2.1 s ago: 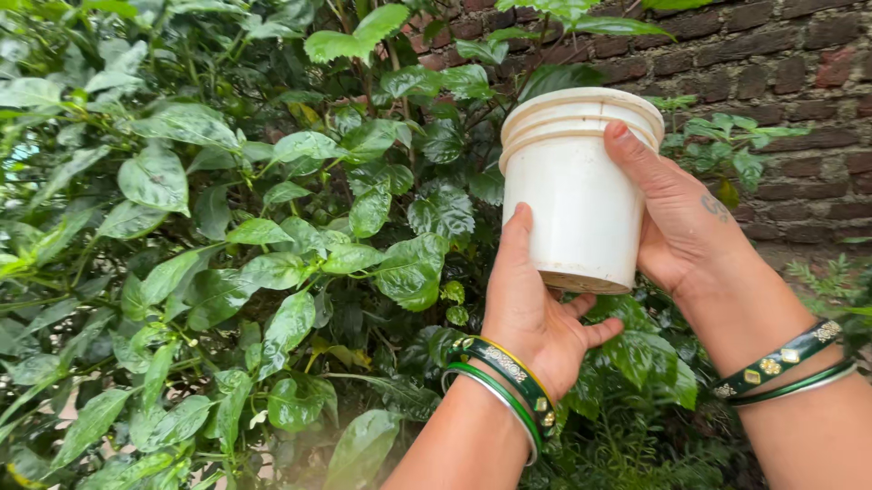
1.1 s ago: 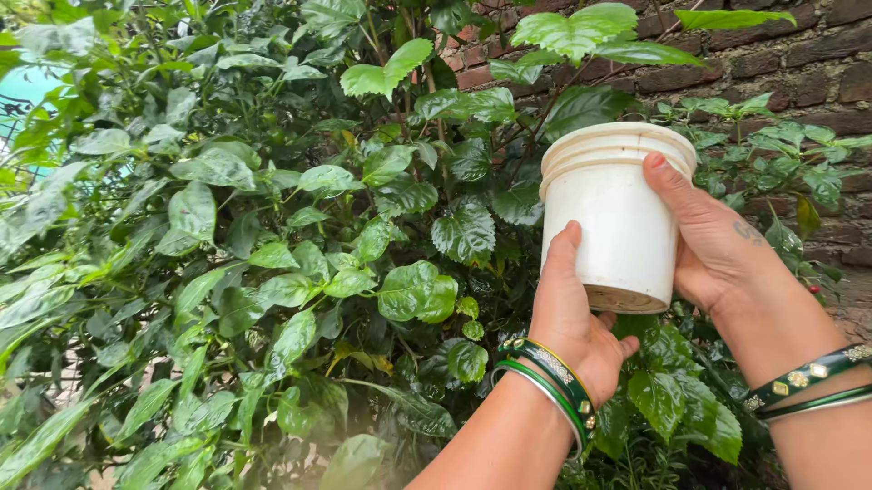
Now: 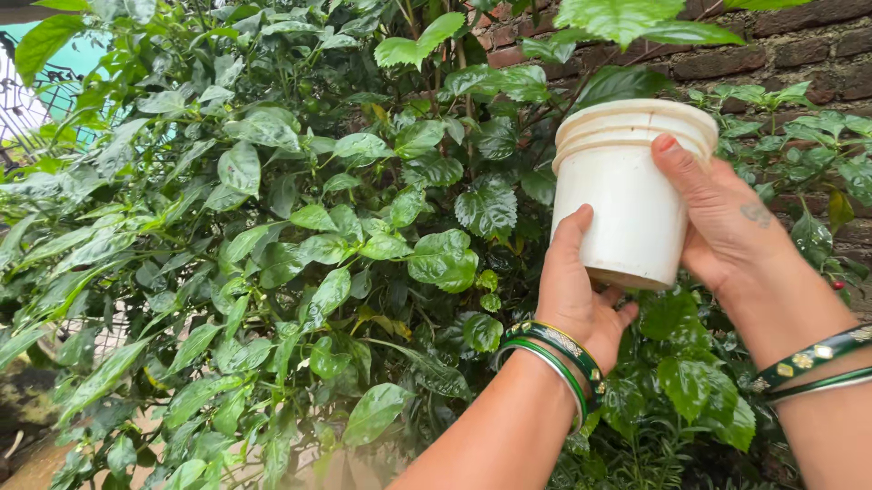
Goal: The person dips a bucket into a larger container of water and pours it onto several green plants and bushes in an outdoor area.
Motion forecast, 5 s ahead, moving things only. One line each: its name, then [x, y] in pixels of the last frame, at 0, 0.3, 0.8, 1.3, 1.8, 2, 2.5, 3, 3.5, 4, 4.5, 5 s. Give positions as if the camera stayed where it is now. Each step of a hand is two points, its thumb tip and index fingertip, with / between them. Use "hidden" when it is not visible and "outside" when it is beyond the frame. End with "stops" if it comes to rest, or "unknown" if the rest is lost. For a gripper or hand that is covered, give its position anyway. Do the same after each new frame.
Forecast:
small white plastic bucket: [629, 193] [645, 214] [616, 248] [614, 222] [565, 177] [570, 171] [582, 183] [606, 179] [587, 173] [621, 199] [627, 202] [599, 197]
left hand: [580, 210]/[597, 216] [593, 239]/[608, 231] [593, 254]/[564, 295] [560, 242]/[579, 235] [511, 189]/[545, 186] [516, 180]/[545, 181] [539, 195]/[570, 198] [582, 185]/[590, 189] [552, 186]/[548, 195] [597, 214]/[592, 217] [604, 218]/[587, 228] [570, 210]/[571, 222]
right hand: [663, 145]/[640, 134] [680, 173]/[690, 135] [662, 197]/[630, 185] [642, 185]/[647, 155] [651, 111]/[607, 114] [652, 111]/[604, 117] [665, 118]/[616, 122] [691, 112]/[638, 113] [674, 110]/[620, 109] [707, 135]/[646, 138] [710, 138]/[653, 141] [670, 139]/[622, 140]

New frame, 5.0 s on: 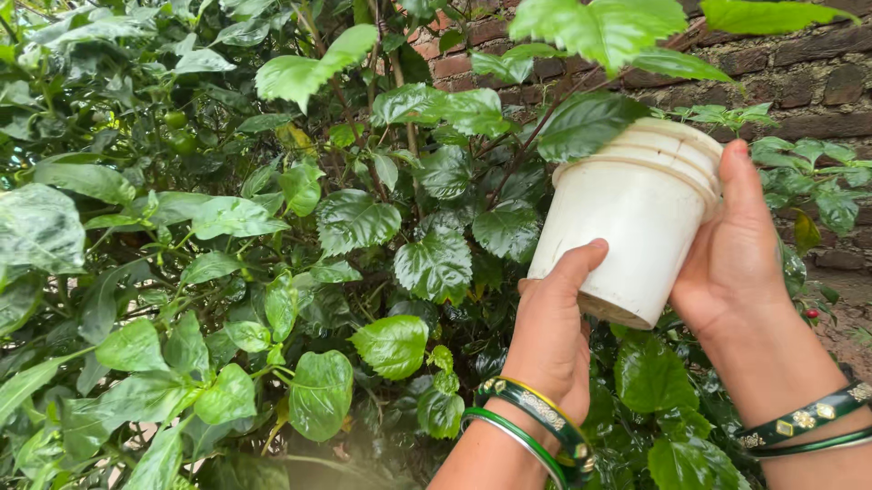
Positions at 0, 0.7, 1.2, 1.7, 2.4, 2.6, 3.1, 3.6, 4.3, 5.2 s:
small white plastic bucket: [628, 220] [587, 195] [570, 199] [576, 201] [572, 205] [563, 198] [584, 176] [627, 179] [686, 194] [708, 184]
left hand: [594, 245]/[583, 250] [580, 240]/[533, 222] [560, 226]/[511, 217] [563, 224]/[513, 212] [547, 231]/[543, 213] [526, 216]/[528, 202] [535, 191]/[536, 190] [569, 192]/[590, 194] [625, 202]/[640, 207] [653, 192]/[655, 197]
right hand: [745, 142]/[658, 138] [684, 124]/[628, 118] [673, 155]/[612, 150] [650, 169]/[611, 159] [633, 172]/[611, 157] [628, 169]/[600, 154] [665, 142]/[616, 128] [649, 159]/[653, 124] [713, 173]/[720, 142] [752, 163]/[725, 144]

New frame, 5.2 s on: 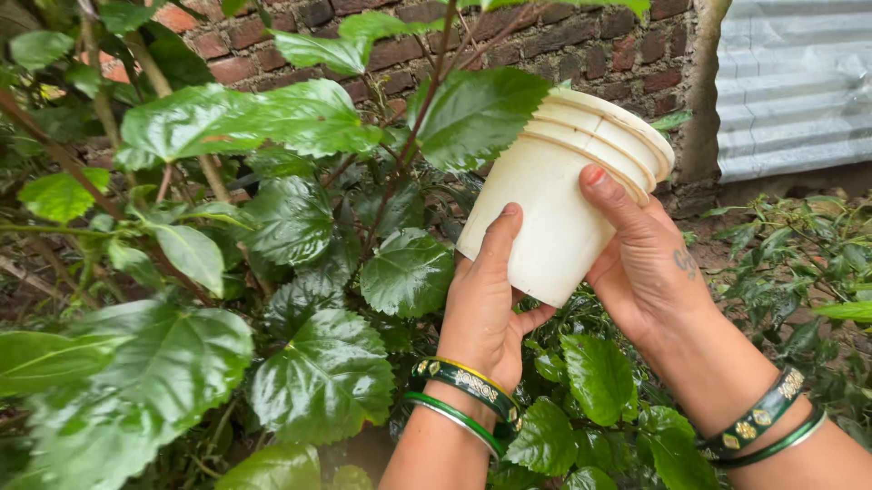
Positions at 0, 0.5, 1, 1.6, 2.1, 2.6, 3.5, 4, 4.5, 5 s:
small white plastic bucket: [561, 196] [567, 196] [566, 204] [574, 204] [681, 182] [822, 173] outside outside [692, 182] [627, 160]
left hand: [509, 212]/[519, 210] [521, 217]/[520, 215] [523, 225]/[523, 215] [523, 226]/[530, 215] [615, 200]/[624, 198] [757, 177]/[730, 183] [844, 156]/[829, 180] [799, 169]/[769, 177] [654, 190]/[603, 195] [576, 194]/[543, 192]
right hand: [593, 176]/[573, 151] [596, 175]/[575, 152] [599, 181]/[571, 162] [602, 182]/[582, 161] [725, 156]/[691, 132] outside/[835, 130] outside outside [772, 140]/[685, 145] [697, 128]/[628, 120]

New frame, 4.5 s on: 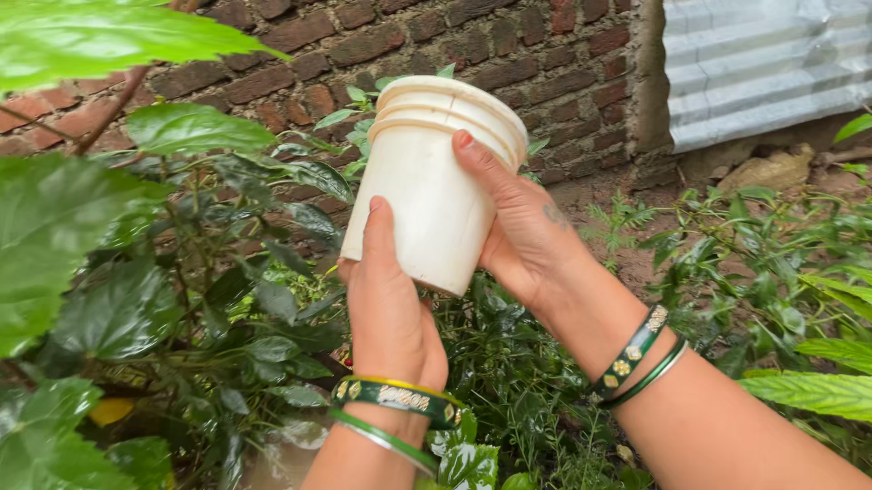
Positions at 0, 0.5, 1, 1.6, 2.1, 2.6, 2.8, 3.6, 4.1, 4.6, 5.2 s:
small white plastic bucket: [433, 184] [365, 170] [366, 189] [356, 177] [363, 185] [353, 185] [354, 179] [373, 168] [372, 181] [369, 193] [364, 188]
left hand: [369, 201]/[374, 202] [306, 211]/[320, 204] [314, 213]/[325, 218] [306, 224]/[338, 216] [315, 218]/[317, 222] [319, 221]/[319, 215] [322, 223]/[319, 225] [341, 215]/[315, 220] [323, 201]/[327, 189] [286, 190]/[321, 206] [299, 206]/[316, 219]
right hand: [465, 141]/[445, 144] [381, 140]/[373, 128] [380, 149]/[377, 145] [350, 151]/[362, 122] [373, 147]/[380, 137] [355, 151]/[360, 133] [352, 151]/[356, 128] [383, 134]/[386, 113] [384, 109]/[369, 124] [389, 114]/[374, 133] [393, 139]/[377, 134]

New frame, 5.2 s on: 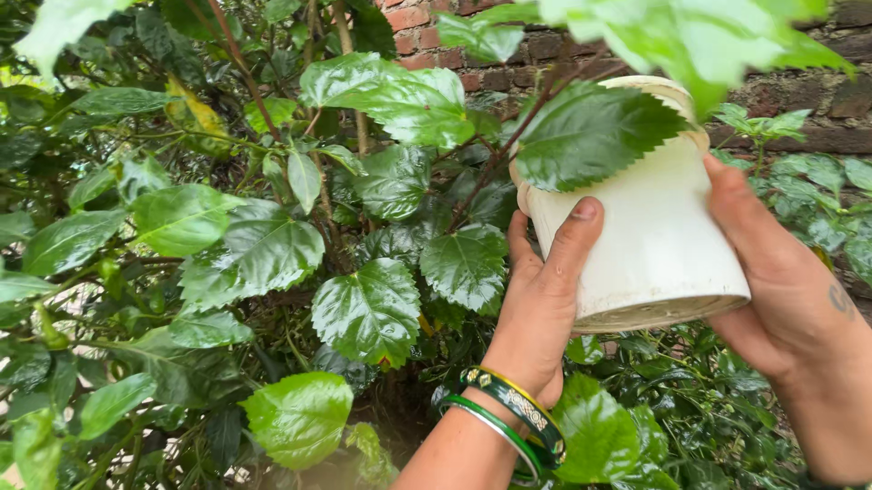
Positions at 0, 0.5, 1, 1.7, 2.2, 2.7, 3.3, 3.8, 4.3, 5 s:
small white plastic bucket: [632, 212] [597, 232] [526, 169] [537, 164] [656, 180] [694, 202] [726, 198] [650, 191] [553, 178] [467, 298]
left hand: [592, 210]/[526, 218] [551, 238]/[549, 201] [488, 239]/[471, 180] [515, 231]/[484, 167] [658, 271]/[566, 179] [709, 293]/[599, 203] [741, 305]/[618, 188] [656, 296]/[545, 180] [473, 249]/[487, 173] [378, 394]/[356, 253]
right hand: [726, 174]/[656, 157] [667, 273]/[659, 181] [594, 221]/[601, 200] [570, 163]/[609, 106] [737, 154]/[732, 127] [768, 175]/[747, 151] [801, 184]/[786, 138] [700, 211]/[743, 146] [591, 231]/[683, 166] [513, 313]/[600, 232]

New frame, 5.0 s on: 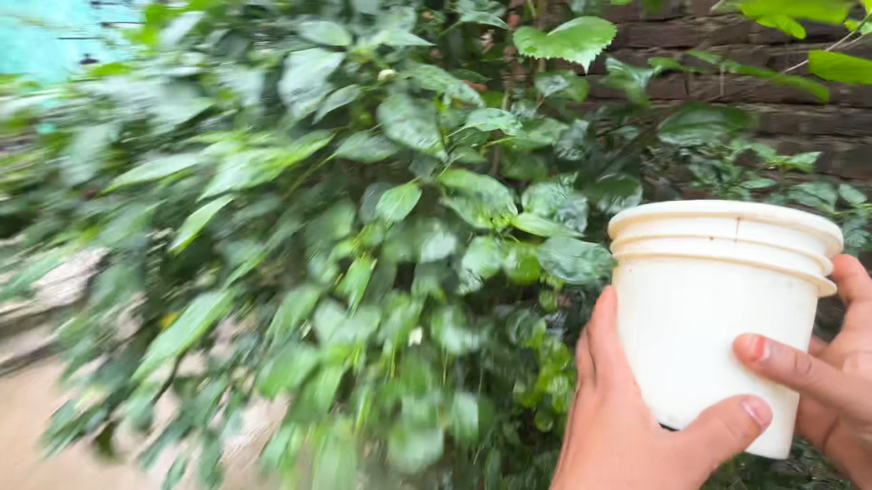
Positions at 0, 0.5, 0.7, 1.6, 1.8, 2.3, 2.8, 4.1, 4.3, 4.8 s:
small white plastic bucket: [717, 323] outside outside hidden hidden hidden outside outside outside outside
left hand: [756, 413]/[608, 285] outside unknown
right hand: [743, 335]/[802, 255] outside/[824, 302] outside/[840, 360] unknown

